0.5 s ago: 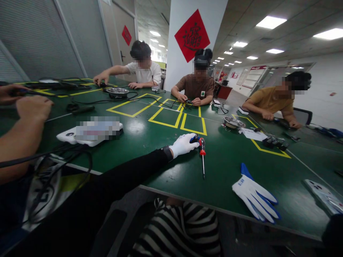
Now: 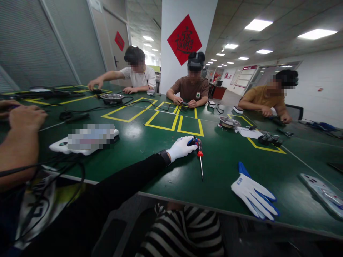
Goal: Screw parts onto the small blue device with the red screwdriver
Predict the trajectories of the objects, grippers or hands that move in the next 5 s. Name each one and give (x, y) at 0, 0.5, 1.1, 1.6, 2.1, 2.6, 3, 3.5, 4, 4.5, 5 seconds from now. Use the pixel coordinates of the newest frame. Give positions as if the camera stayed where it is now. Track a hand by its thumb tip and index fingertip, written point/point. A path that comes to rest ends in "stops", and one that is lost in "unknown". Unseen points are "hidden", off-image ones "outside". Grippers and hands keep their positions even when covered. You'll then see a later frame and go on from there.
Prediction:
red and black screwdriver: (200, 155) (200, 155) (206, 150) (220, 135) (224, 139) (219, 138) (218, 138) (218, 131) (217, 135) (220, 136) (221, 136)

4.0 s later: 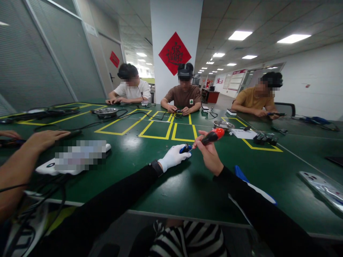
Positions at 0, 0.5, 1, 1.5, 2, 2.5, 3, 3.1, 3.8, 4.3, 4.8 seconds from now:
red and black screwdriver: (205, 141) (207, 142) (209, 142) (207, 141) (204, 141) (206, 139) (219, 141) (219, 141) (211, 144) (210, 145) (202, 145)
left hand: (191, 154)/(189, 154) (191, 154)/(189, 154) (191, 154)/(189, 154) (191, 154)/(189, 154) (191, 154)/(189, 154) (192, 155)/(189, 154) (191, 155)/(190, 152) (192, 156)/(191, 150) (190, 158)/(189, 143) (186, 154)/(188, 139) (168, 140)/(165, 136)
right hand: (198, 142)/(199, 135) (197, 143)/(201, 138) (200, 141)/(203, 139) (196, 144)/(199, 140) (194, 147)/(196, 145) (199, 143)/(199, 137) (214, 137)/(209, 143) (217, 137)/(212, 144) (206, 139)/(203, 143) (202, 143)/(207, 142) (201, 142)/(203, 142)

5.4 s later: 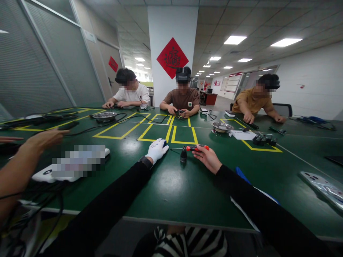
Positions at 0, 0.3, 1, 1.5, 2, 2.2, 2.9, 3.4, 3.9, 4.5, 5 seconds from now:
left hand: (168, 146)/(166, 142) (168, 146)/(166, 142) (169, 147)/(166, 142) (167, 145)/(166, 143) (172, 150)/(171, 145) (171, 149)/(171, 146) (168, 140)/(169, 144) (162, 137)/(167, 148) (165, 136)/(167, 145) (174, 143)/(175, 146) (173, 139)/(174, 139)
right hand: (198, 146)/(198, 146) (197, 147)/(196, 147) (204, 143)/(203, 146) (204, 143)/(204, 145) (205, 143)/(204, 145) (206, 143)/(205, 145) (207, 142)/(206, 145) (207, 142)/(207, 145) (207, 142)/(207, 144) (206, 143)/(205, 144) (198, 154)/(199, 150)

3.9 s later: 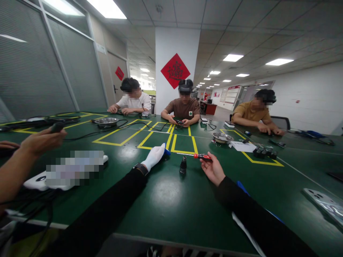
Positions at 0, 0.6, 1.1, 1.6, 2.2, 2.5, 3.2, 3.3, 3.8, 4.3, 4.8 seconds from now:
red and black screwdriver: (196, 156) (196, 156) (194, 159) (192, 163) stops
left hand: (165, 145)/(167, 154) (174, 153)/(175, 156) (173, 148)/(174, 148) (183, 159)/(185, 164) (188, 166)/(187, 170) (187, 167)/(185, 170) (184, 160)/(183, 146) (186, 170)/(187, 150) (189, 175)/(191, 158) (188, 175)/(191, 160) (193, 174)/(189, 148)
right hand: (207, 153)/(207, 155) (206, 153)/(206, 155) (198, 165)/(199, 161) (194, 161)/(193, 160) (191, 168)/(189, 167) (190, 169)/(188, 168) (192, 165)/(191, 165) (191, 166)/(190, 167) (188, 169)/(187, 170) (189, 170)/(189, 169) (194, 168)/(193, 162)

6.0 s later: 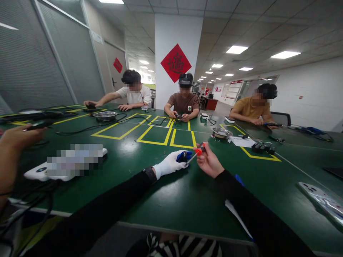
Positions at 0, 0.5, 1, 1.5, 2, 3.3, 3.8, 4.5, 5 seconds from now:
red and black screwdriver: (197, 153) (200, 147) (201, 150) (204, 151) (203, 152) (201, 147) stops
left hand: (190, 165)/(191, 155) (188, 168)/(191, 154) (189, 167)/(190, 159) (188, 166)/(188, 160) (188, 166)/(189, 160) (187, 163)/(186, 161) stops
right hand: (204, 143)/(199, 145) (201, 145)/(200, 144) (209, 144)/(201, 146) (200, 152)/(198, 149) (198, 154)/(196, 150) (195, 150)/(197, 145) stops

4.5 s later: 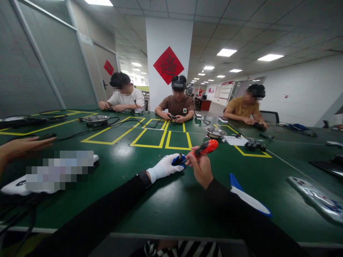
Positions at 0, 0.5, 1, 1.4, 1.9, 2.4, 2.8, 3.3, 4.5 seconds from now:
red and black screwdriver: (198, 152) (197, 151) (200, 153) (202, 147) (200, 148) (197, 148) (201, 152) (201, 153) (215, 152)
left hand: (184, 167)/(183, 164) (184, 166)/(182, 165) (185, 166)/(182, 165) (185, 165)/(182, 165) (185, 166)/(182, 166) (185, 165)/(182, 165) (185, 168)/(184, 164) (185, 166)/(182, 165) (164, 142)/(164, 135)
right hand: (190, 155)/(190, 151) (190, 153)/(191, 147) (190, 151)/(195, 152) (195, 150)/(198, 141) (194, 151)/(196, 144) (193, 151)/(194, 143) (193, 152)/(191, 154) (193, 152)/(193, 154) (212, 147)/(212, 150)

